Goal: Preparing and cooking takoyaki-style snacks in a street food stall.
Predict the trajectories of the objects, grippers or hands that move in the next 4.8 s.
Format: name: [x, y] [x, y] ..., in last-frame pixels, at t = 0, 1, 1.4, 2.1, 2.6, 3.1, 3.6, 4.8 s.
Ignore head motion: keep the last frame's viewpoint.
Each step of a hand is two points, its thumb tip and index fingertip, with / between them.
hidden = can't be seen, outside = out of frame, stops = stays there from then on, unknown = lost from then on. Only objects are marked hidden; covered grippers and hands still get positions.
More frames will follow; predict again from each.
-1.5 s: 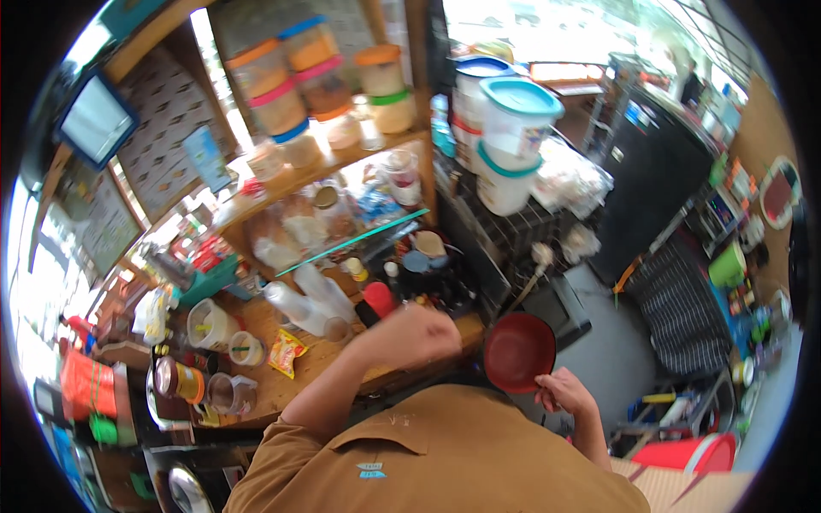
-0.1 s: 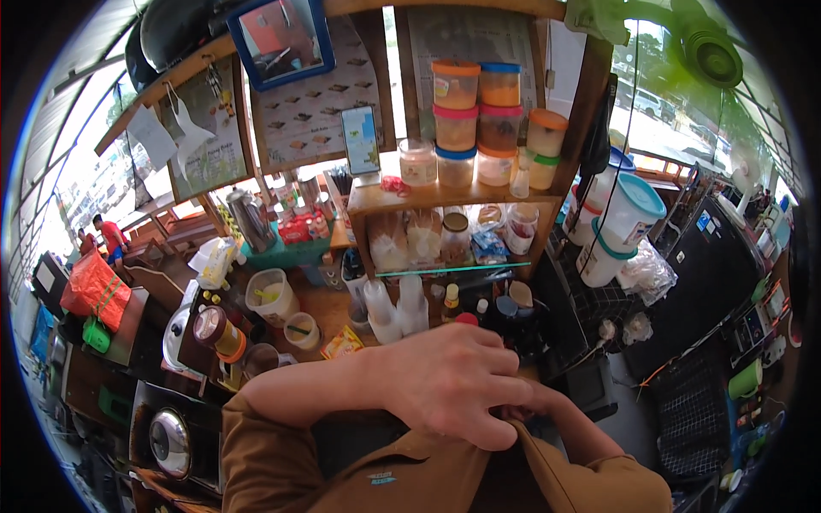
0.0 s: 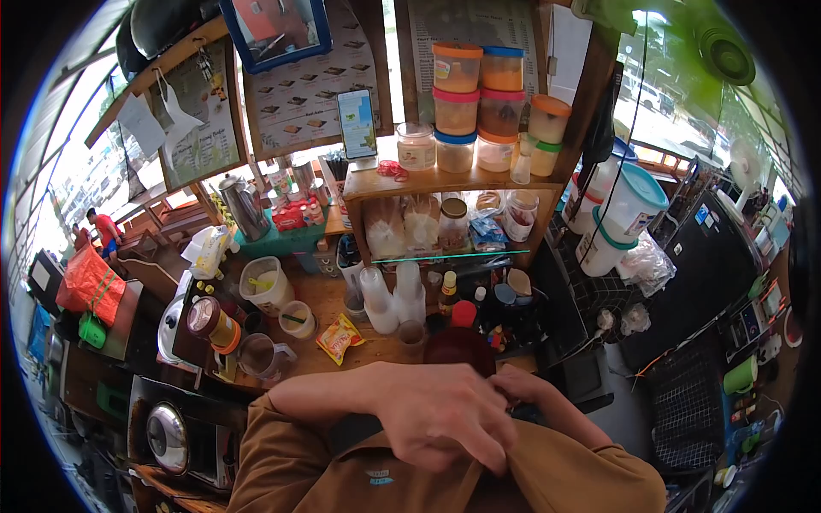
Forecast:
red bowl with black outside: [458, 350] [481, 370] [484, 373] [476, 370] [476, 370] [484, 371] stops
left hand: [465, 446]/[490, 457] [369, 159]/[357, 164] [371, 164]/[357, 172] [366, 162]/[350, 173] [366, 160]/[350, 169] [374, 161]/[357, 168] [373, 165]/[361, 172] [375, 165]/[364, 168]
right hand: [486, 382]/[492, 401] [498, 396]/[496, 415] [501, 398]/[501, 417] [496, 394]/[494, 413] [494, 394]/[493, 413] [500, 397]/[501, 415] stops

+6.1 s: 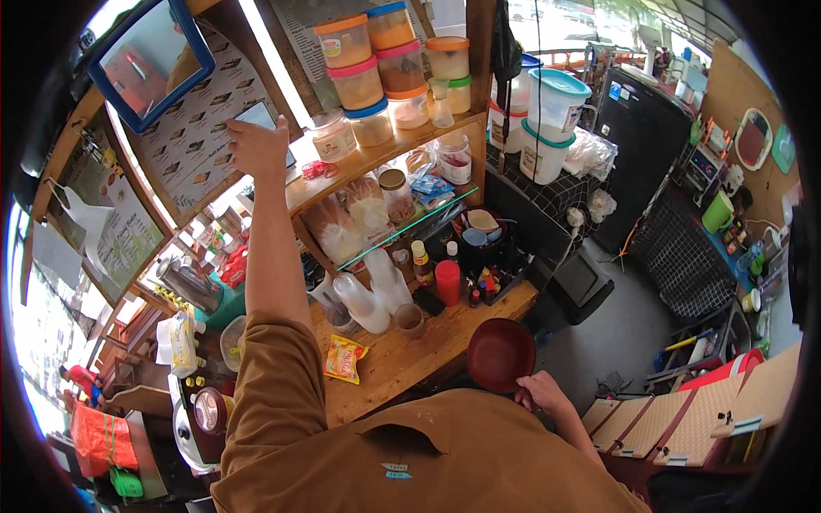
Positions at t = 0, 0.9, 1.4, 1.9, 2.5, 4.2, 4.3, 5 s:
red bowl with black outside: [500, 355] [535, 333] [529, 330] [520, 332] [466, 339] [373, 479] [364, 497] outside
left hand: [280, 120]/[229, 122] [273, 117]/[231, 129] [273, 118]/[227, 129] [254, 113]/[218, 128] [340, 346]/[339, 345] outside outside outside
right hand: [519, 380]/[518, 399] [553, 358]/[552, 378] [549, 355]/[548, 374] [539, 357]/[539, 376] [492, 357]/[496, 375] [392, 471]/[409, 471] [383, 490]/[400, 490] [352, 510]/[369, 509]

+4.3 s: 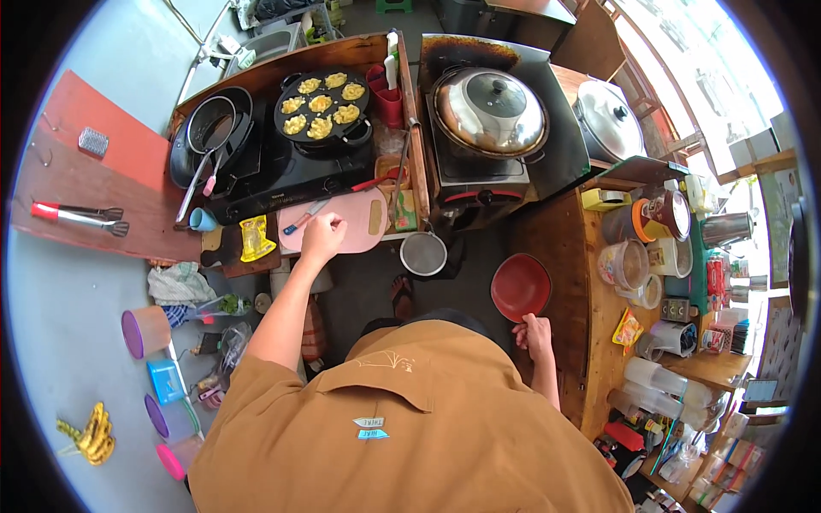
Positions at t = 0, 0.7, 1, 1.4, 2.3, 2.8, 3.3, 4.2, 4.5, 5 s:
red bowl with black outside: [521, 287] [512, 258] [544, 221] [501, 211] [339, 194] [359, 186] [354, 164] [359, 142] [362, 148] [369, 154]
long metal spoon: hidden hidden hidden hidden [190, 218] [180, 240] [190, 148] [285, 85] [285, 91] [286, 100]
left hand: [343, 223]/[340, 223] [323, 263]/[321, 265] [286, 301]/[285, 302] [215, 252]/[213, 252] [191, 222]/[190, 218] [171, 261]/[174, 260] [189, 187]/[191, 172] [284, 103]/[290, 95] [257, 109]/[265, 106] [275, 111]/[282, 100]
right hand: [526, 316]/[517, 331] [529, 281]/[524, 301] [560, 251]/[557, 272] [514, 235]/[515, 256] [362, 207]/[368, 229] [392, 191]/[401, 211] [389, 179]/[393, 201] [391, 168]/[386, 190] [390, 173]/[391, 197] [398, 175]/[397, 197]

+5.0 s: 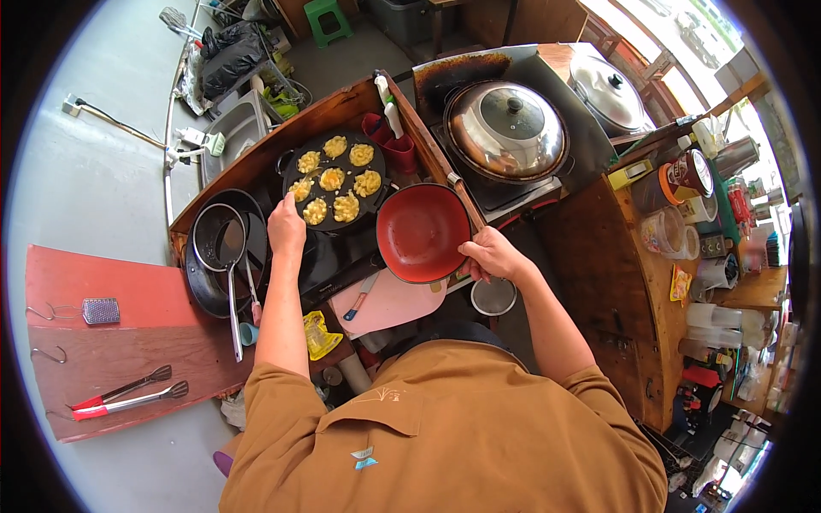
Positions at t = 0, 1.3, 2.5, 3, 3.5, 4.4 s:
red bowl with black outside: [422, 232] [430, 226] [437, 223] stops
long metal spoon: [295, 192] [317, 173] [294, 197] [297, 193] [291, 182] [290, 202]
left hand: [289, 209]/[290, 194] [309, 190]/[309, 187] [290, 219]/[288, 206] [290, 206]/[291, 196] [288, 198]/[288, 189] [284, 219]/[282, 209]

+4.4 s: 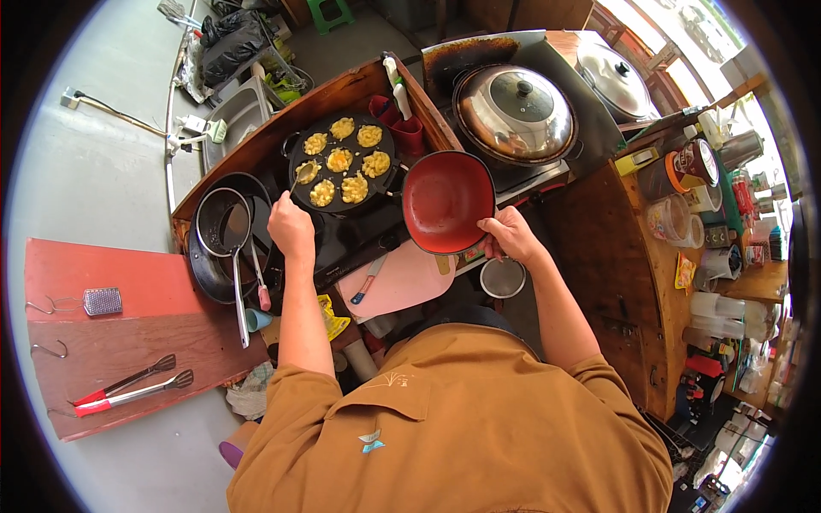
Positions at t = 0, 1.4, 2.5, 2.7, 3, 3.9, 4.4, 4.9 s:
long metal spoon: [295, 185] [326, 191] [333, 203] [337, 202] [339, 207] [341, 161] [346, 166] [344, 185]
left hand: [289, 202]/[287, 192] [324, 209]/[323, 205] [328, 221]/[328, 216] [329, 221]/[331, 217] [331, 223]/[332, 219] [340, 175]/[340, 169] [339, 182]/[340, 177] [341, 213]/[345, 199]

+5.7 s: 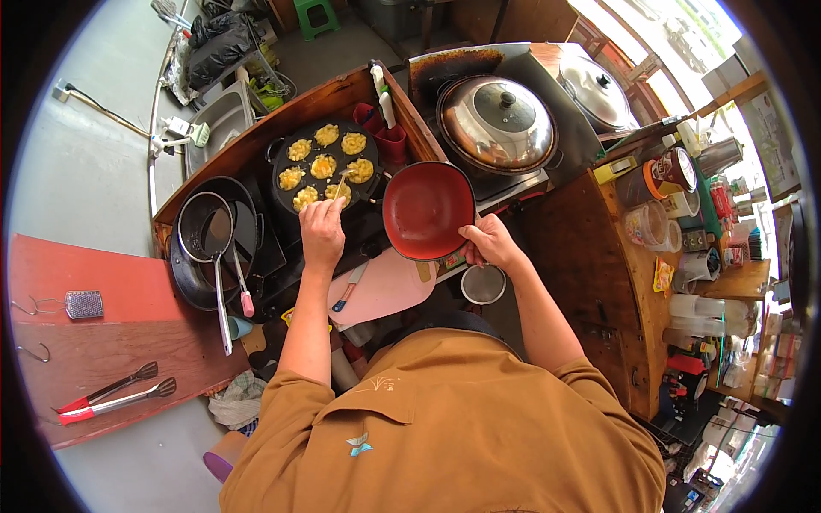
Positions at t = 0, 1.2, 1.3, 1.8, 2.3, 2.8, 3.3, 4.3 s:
red bowl with black outside: [428, 210] [385, 288] [385, 286] [387, 284] [387, 284] hidden hidden hidden
long metal spoon: [340, 186] [360, 298] [365, 298] [354, 272] [468, 313] hidden hidden hidden
clear plastic cup: hidden hidden hidden hidden hidden hidden [713, 328] [742, 325]
left hand: [338, 211]/[342, 199] [337, 303]/[342, 300] [349, 301]/[352, 298] [329, 282]/[317, 270] [487, 235]/[476, 219] [709, 325]/[714, 320] [714, 333]/[721, 323] [741, 335]/[751, 316]
right hand: [461, 228]/[462, 250] [410, 295]/[421, 312] [408, 293]/[417, 311] [446, 308]/[444, 307] [542, 414]/[539, 423] [531, 421]/[511, 423] [576, 412]/[566, 410] [703, 337]/[699, 337]

